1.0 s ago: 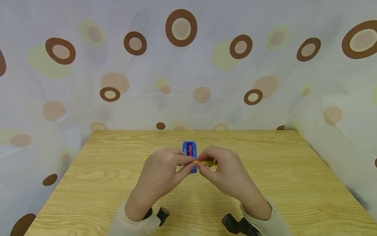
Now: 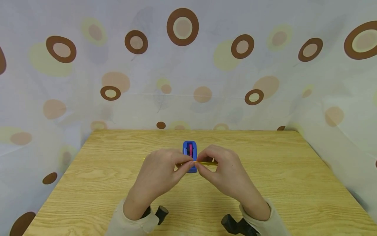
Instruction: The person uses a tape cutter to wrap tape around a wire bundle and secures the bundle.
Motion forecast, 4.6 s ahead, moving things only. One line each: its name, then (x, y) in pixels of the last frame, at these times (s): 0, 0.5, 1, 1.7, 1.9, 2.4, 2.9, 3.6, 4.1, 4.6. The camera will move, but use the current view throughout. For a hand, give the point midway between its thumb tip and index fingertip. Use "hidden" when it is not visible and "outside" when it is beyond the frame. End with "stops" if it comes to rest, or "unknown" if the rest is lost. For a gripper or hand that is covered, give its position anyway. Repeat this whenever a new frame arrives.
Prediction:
right hand: (200, 163) (201, 161) (199, 161) (200, 161) (200, 162) (200, 162) (200, 162) (203, 163) (205, 163) (209, 162)

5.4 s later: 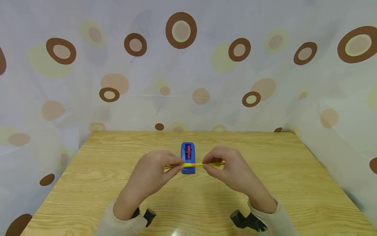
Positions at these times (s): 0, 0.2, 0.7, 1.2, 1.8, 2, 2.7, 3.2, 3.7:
yellow wire bundle: (193, 165) (192, 167) (191, 174) (190, 181) (188, 188) (188, 190) (188, 196) (187, 197) hidden
left hand: (189, 165) (188, 167) (187, 174) (185, 180) (184, 186) (183, 188) (182, 195) (180, 197) unknown
right hand: (207, 165) (206, 167) (205, 173) (203, 180) (202, 186) (202, 188) (204, 193) (202, 195) unknown

